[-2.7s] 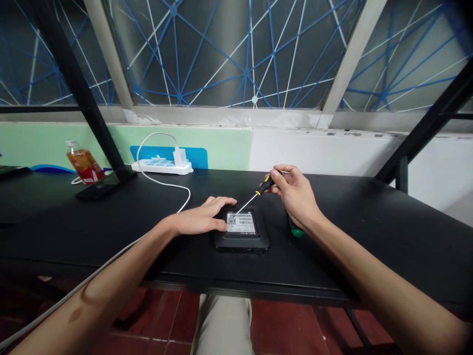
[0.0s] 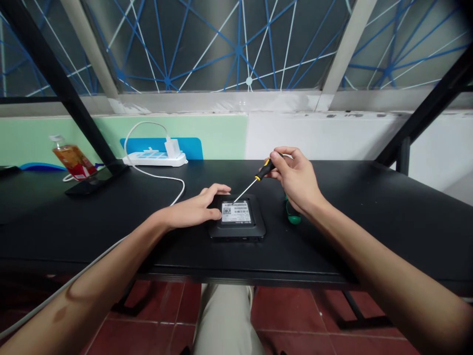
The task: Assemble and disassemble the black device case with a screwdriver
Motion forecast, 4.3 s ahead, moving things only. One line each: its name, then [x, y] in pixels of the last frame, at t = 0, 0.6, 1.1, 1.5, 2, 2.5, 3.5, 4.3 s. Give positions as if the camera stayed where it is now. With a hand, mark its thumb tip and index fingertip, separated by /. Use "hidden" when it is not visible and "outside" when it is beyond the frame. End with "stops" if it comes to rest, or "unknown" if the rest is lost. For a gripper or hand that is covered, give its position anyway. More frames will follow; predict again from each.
black and yellow screwdriver: [262, 173] [266, 170] [275, 167] [274, 166] stops
left hand: [222, 216]/[233, 192] [224, 213]/[232, 192] [227, 213]/[232, 192] [233, 237]/[236, 196] [234, 248]/[239, 198] [237, 244]/[240, 198] stops
right hand: [271, 152]/[275, 152] [276, 149]/[281, 148] [285, 146]/[290, 141] [283, 146]/[289, 137] [284, 147]/[283, 135] [278, 150]/[280, 136] [287, 148]/[280, 136] [275, 151]/[281, 134]

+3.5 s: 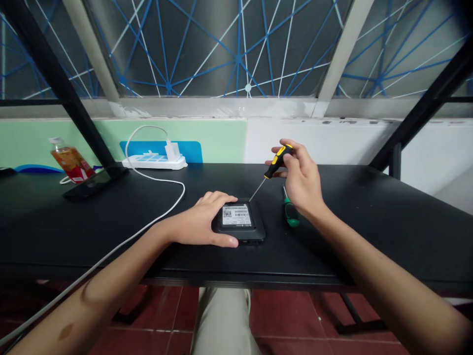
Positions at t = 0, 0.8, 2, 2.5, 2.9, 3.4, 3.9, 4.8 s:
black device case with white label: [237, 220] [237, 219] [232, 204] stops
left hand: [238, 246]/[240, 201] [237, 246]/[240, 202] [232, 220]/[227, 189] [231, 222]/[229, 190] stops
right hand: [286, 154]/[278, 142] [274, 157]/[280, 140] [274, 156]/[277, 140] [274, 157]/[275, 141] [274, 155]/[271, 146] [275, 156]/[272, 144] [279, 157]/[275, 143] [271, 159]/[270, 144]

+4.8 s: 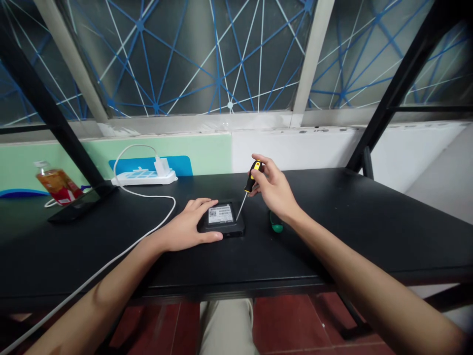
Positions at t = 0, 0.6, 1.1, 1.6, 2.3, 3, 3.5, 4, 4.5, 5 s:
black and yellow screwdriver: [250, 184] [238, 188] [232, 191] [230, 190] [230, 192] [230, 192] [231, 194] [232, 191] [253, 179] [253, 178]
right hand: [252, 170]/[251, 156] [245, 173]/[246, 162] [238, 179]/[242, 168] [239, 180]/[237, 164] [240, 177]/[236, 169] [241, 177]/[236, 166] [237, 178]/[234, 170] [240, 178]/[243, 162] [260, 165]/[263, 155] [259, 166]/[262, 155]

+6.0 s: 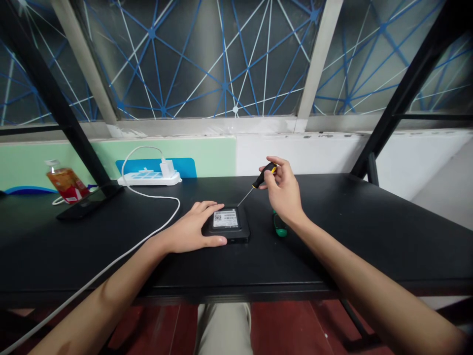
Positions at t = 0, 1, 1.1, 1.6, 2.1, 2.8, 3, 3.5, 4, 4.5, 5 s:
right hand: [267, 172]/[267, 159] [269, 172]/[267, 157] [268, 171]/[267, 157] [264, 170]/[264, 158] [261, 171]/[262, 158] [257, 173]/[261, 159] [265, 170]/[261, 163] [263, 171]/[258, 163] [258, 172]/[256, 163] [253, 176]/[255, 161] [254, 175]/[256, 161]

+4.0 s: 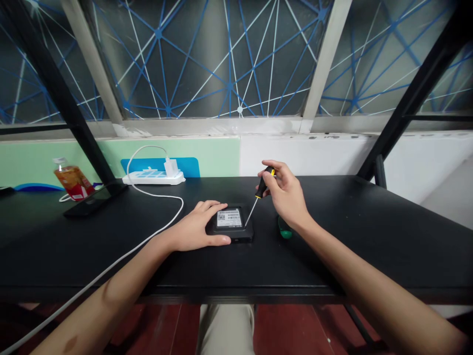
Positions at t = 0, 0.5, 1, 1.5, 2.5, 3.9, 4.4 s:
black and yellow screwdriver: [261, 189] [259, 190] [259, 189] [259, 187] [240, 196] [238, 195] [242, 193]
right hand: [263, 172]/[261, 164] [257, 176]/[260, 162] [259, 176]/[261, 162] [260, 174]/[265, 161] [243, 189]/[253, 177] [247, 186]/[247, 171] [247, 184]/[254, 167]

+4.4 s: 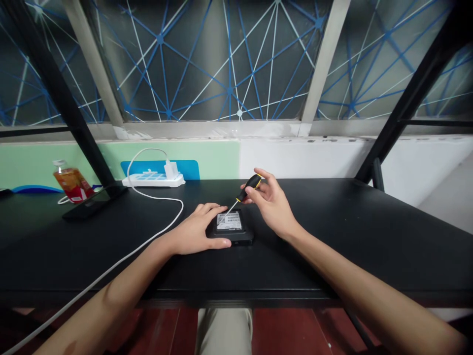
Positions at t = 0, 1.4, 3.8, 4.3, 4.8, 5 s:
black and yellow screwdriver: [242, 195] [262, 222] stops
black smartphone: [83, 211] [83, 211] hidden hidden [104, 217] [106, 216]
right hand: [248, 187]/[254, 170] [249, 204]/[250, 202] [252, 208]/[252, 207] stops

